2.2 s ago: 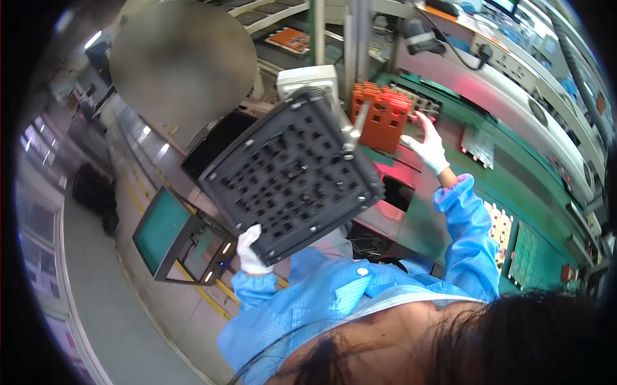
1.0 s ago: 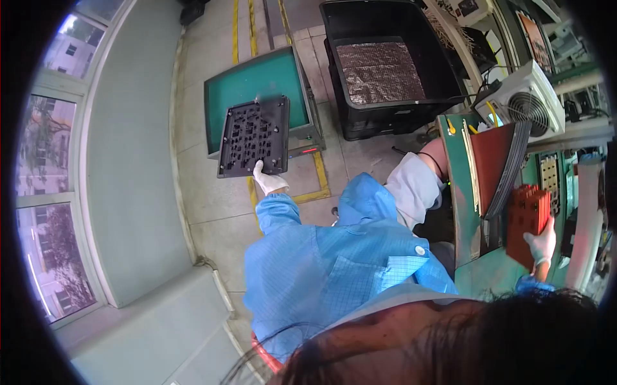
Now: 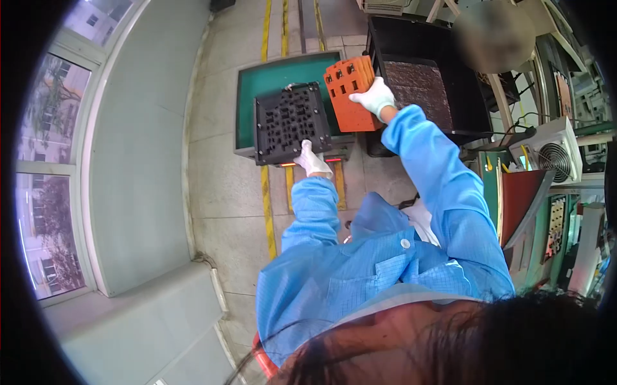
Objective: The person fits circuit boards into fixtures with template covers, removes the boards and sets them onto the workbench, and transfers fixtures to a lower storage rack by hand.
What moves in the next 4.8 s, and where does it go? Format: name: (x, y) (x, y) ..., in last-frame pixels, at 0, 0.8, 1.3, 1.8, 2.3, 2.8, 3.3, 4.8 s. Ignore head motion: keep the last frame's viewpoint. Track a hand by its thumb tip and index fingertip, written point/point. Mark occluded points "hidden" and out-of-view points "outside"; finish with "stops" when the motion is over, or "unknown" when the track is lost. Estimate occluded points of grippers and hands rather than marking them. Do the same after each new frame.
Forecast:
black perforated fixture tray: (291, 123) (295, 122) (296, 127) (314, 132) stops
black perforated fixture tray: (556, 228) (556, 228) (556, 228) (556, 228) (556, 228) (552, 233) (554, 242) (513, 293)
cream circuit board with green back: (556, 226) (556, 226) (556, 226) (556, 226) (556, 226) (552, 232) (555, 241) (511, 289)
left hand: (306, 140)/(295, 145) (305, 138)/(302, 139) (295, 142)/(307, 155) (508, 221)/(516, 193) (534, 269)/(529, 271) (511, 271)/(510, 269) (509, 272)/(511, 270) (514, 267)/(499, 267)
right hand: (351, 97)/(373, 83) (384, 146)/(394, 136) (440, 178)/(439, 169) (464, 232)/(461, 233) (516, 284)/(513, 283) (543, 251)/(545, 253) (550, 261)/(551, 264) (490, 314)/(495, 315)

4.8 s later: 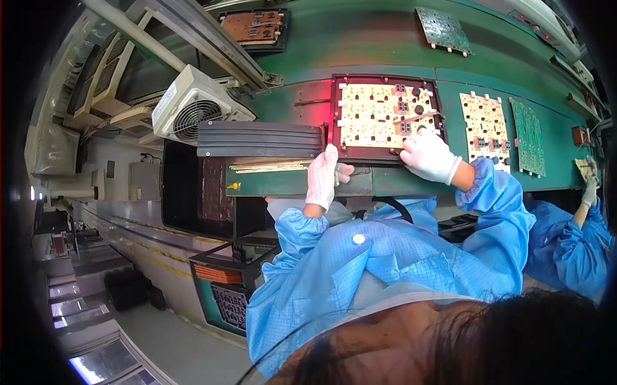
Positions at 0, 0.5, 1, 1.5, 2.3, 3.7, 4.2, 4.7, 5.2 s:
cream circuit board with green back: (385, 116) (385, 122) (390, 121) (390, 121) (389, 121) (350, 32) (338, 20) (327, 41) (350, 20)
left hand: (330, 145)/(339, 158) (345, 142)/(333, 149) (383, 122)/(376, 120) (345, 86)/(345, 85) (349, 91)/(348, 83) (340, 151)/(321, 139) (341, 155)/(327, 142) (286, 141)/(276, 126) (286, 136)/(279, 123)
right hand: (409, 165)/(411, 157) (397, 130)/(395, 130) (435, 78)/(431, 74) (423, 90)/(427, 82) (433, 155)/(437, 115) (384, 72)/(363, 49) (368, 57)/(348, 33) (360, 63)/(351, 42) (371, 66)/(358, 43)

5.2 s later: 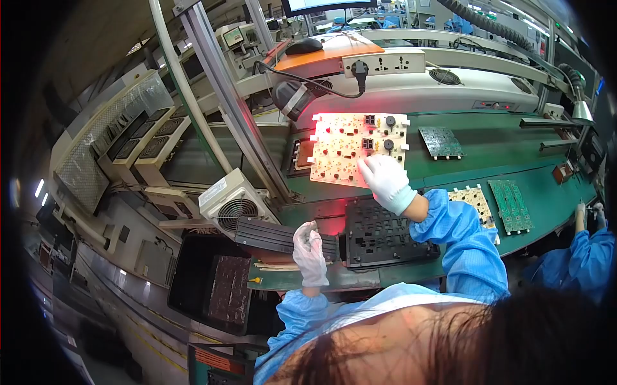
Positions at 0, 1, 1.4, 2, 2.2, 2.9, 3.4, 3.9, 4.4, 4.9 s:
cream circuit board with green back: (358, 148) (357, 130) (348, 133) (348, 134) (349, 129) (343, 134) (315, 221) (300, 210) (305, 224) (298, 211)
left hand: (312, 233)/(308, 224) (311, 236)/(305, 227) (311, 238)/(305, 229) (308, 239)/(304, 231) (309, 240)/(304, 232) (310, 240)/(305, 231) (287, 241)/(287, 233) (262, 224)/(257, 219) (260, 229)/(257, 216) (267, 209)/(257, 201)
right hand: (372, 180)/(363, 164) (369, 157)/(360, 141) (362, 157)/(354, 142) (362, 152)/(358, 137) (361, 149)/(359, 134) (360, 144)/(362, 135) (348, 234)/(334, 223) (342, 218)/(340, 212) (339, 240)/(346, 236) (332, 219)/(332, 220)

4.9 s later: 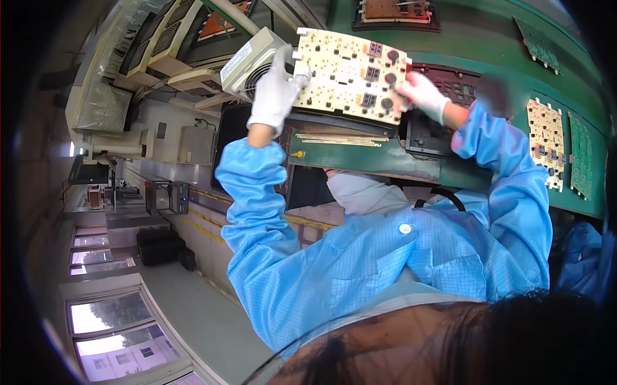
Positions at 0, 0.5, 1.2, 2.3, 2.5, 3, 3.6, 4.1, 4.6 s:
cream circuit board with green back: (349, 75) (347, 135) (350, 122) (501, 41) (499, 37) (507, 27) stops
black perforated fixture tray: (396, 13) (396, 13) (396, 13) (396, 13) (396, 13) (396, 13) (425, 12) (480, 81) (475, 105)
orange template cover: (396, 9) (396, 9) (396, 9) (396, 9) (396, 9) (396, 9) (424, 19) (468, 82) (468, 106)
cream circuit board with green back: hidden hidden hidden (407, 9) (407, 9) (407, 9) (424, 26) (466, 89) (467, 111)
left hand: (306, 73)/(293, 64) (291, 128)/(290, 128) (286, 104)/(290, 117) (427, 152)/(424, 134) (427, 153)/(423, 137) (431, 152)/(427, 135) (425, 137)/(419, 115) (410, 90)/(411, 99) (420, 121)/(404, 129)
right hand: (393, 88)/(393, 89) (388, 141)/(393, 148) (388, 128)/(394, 139) (508, 58)/(508, 55) (499, 56)/(500, 55) (450, 19)/(456, 19) (463, 38)/(469, 40) (512, 116)/(517, 114) (514, 139)/(518, 132)

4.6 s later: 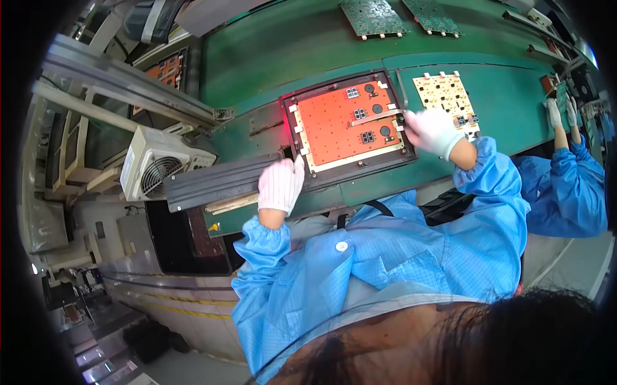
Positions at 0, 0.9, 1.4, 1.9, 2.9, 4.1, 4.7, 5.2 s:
black perforated fixture tray: (347, 125) (347, 127) (348, 128) (340, 130) (311, 154) stops
orange template cover: (347, 121) (348, 122) (348, 122) (345, 123) (311, 83) (203, 114) stops
cream circuit board with green back: (348, 126) (349, 127) (349, 127) (345, 127) (341, 138) (296, 105) (274, 85) (253, 117)
left hand: (302, 160)/(290, 173) (291, 100)/(293, 97) (291, 95)/(288, 96) (311, 162)/(290, 140) (295, 150)/(286, 127) (238, 100)/(239, 101) (199, 93)/(203, 79) (203, 149)/(200, 141)
right hand: (407, 132)/(410, 123) (391, 65)/(392, 61) (381, 81)/(366, 70) (401, 143)/(402, 104) (354, 73)/(350, 49) (306, 39)/(306, 9) (340, 87)/(323, 71) (313, 120)/(304, 104)

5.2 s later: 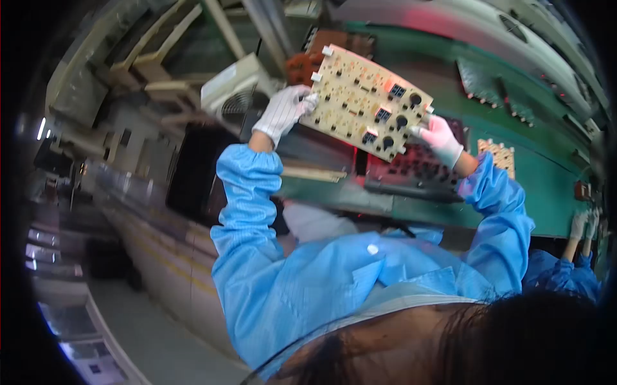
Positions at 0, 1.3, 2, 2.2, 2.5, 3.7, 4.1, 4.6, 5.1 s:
black perforated fixture tray: (415, 166) (415, 166) (415, 166) (415, 166) (415, 166) (418, 158) (420, 156) (411, 154) (250, 182)
black perforated fixture tray: (416, 157) (416, 157) (416, 157) (416, 157) (416, 157) (424, 151) (425, 149) (412, 149) (249, 183)
cream circuit board with green back: (366, 102) (318, 113) (321, 141) (322, 134) (316, 155) (446, 79) (448, 69) (447, 78) (447, 78)
left hand: (316, 102)/(311, 96) (277, 113)/(266, 113) (271, 107)/(270, 122) (271, 100)/(270, 112) (270, 122)/(270, 138) (382, 158)/(369, 161) (384, 151)/(385, 156) (381, 158)/(380, 156) (229, 244)/(223, 227)
right hand: (410, 129)/(404, 115) (353, 131)/(352, 129) (354, 161)/(352, 167) (357, 155)/(354, 162) (352, 166)/(357, 169) (440, 95)/(438, 92) (445, 90)/(452, 83) (452, 149)/(463, 137) (405, 127)/(397, 93)

